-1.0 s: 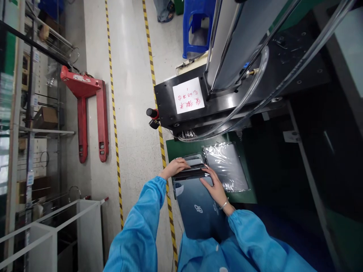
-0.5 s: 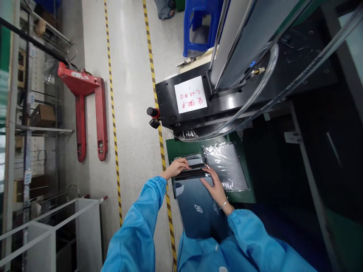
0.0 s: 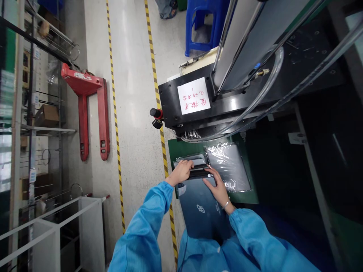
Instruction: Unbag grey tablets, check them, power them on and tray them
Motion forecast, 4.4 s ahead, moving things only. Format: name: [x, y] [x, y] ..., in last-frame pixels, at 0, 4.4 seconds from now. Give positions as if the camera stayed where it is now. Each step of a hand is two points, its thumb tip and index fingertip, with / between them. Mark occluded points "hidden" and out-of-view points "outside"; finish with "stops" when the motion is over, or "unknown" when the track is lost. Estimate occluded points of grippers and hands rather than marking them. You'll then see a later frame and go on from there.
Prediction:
stack of grey tablets: [201, 204] [194, 194]

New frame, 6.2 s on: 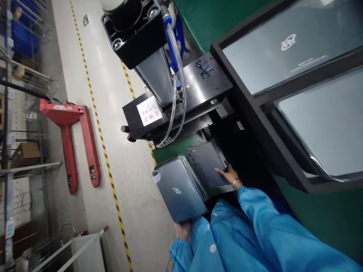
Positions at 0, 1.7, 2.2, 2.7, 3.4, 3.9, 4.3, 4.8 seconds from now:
stack of grey tablets: hidden hidden [173, 177] [173, 177] [164, 188] [167, 185] [171, 184] [171, 181]
grey tablet in clear plastic bag: [209, 164] [218, 165] [224, 174] [210, 199] [225, 169] [216, 167] stops
right hand: [218, 167]/[221, 165] [227, 166]/[228, 165] [235, 175]/[233, 176] [223, 203]/[220, 199] [230, 170]/[230, 171] [225, 163]/[225, 162] [194, 174]/[194, 163] [179, 171]/[185, 155]

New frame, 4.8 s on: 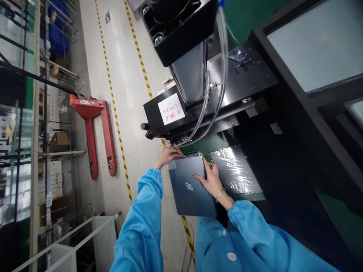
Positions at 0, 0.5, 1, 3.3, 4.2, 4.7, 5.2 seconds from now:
right hand: [195, 172]/[202, 156] [197, 172]/[203, 158] [196, 172]/[203, 159] outside unknown

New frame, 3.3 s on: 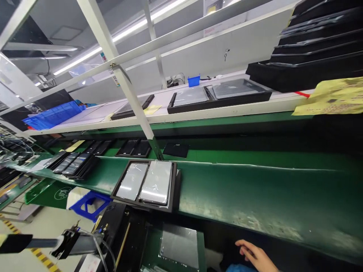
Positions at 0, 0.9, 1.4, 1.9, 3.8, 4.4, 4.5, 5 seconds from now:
grey tablet with protective film: [176, 150] hidden hidden [200, 147] [312, 137] [313, 134] [312, 134] [328, 136]

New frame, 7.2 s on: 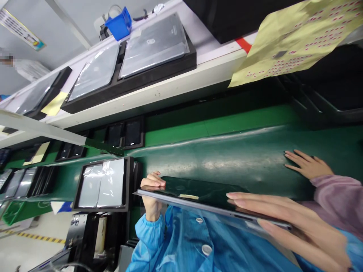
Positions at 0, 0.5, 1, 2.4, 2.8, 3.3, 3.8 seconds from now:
grey tablet with protective film: [213, 202] [224, 205] [211, 190] [245, 206] [239, 199] [211, 193] [211, 196]
left hand: [162, 184]/[158, 187] [164, 190]/[160, 190] [182, 191]/[189, 197] [174, 215]/[174, 197] [168, 182]/[171, 167] [175, 175]/[164, 154] [180, 172]/[168, 150]

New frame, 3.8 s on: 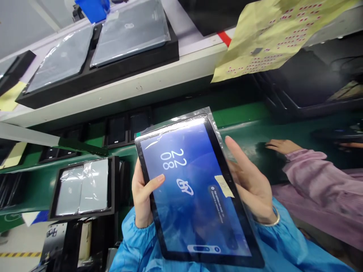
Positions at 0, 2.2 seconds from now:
grey tablet with protective film: [196, 190] [240, 147]
black two-slot foam tray: [129, 128] [159, 147]
pair of grey tablets: [129, 128] [158, 143]
left hand: [164, 170]/[151, 148] [166, 165]/[166, 164]
right hand: [225, 177]/[229, 139] [206, 167]/[201, 167]

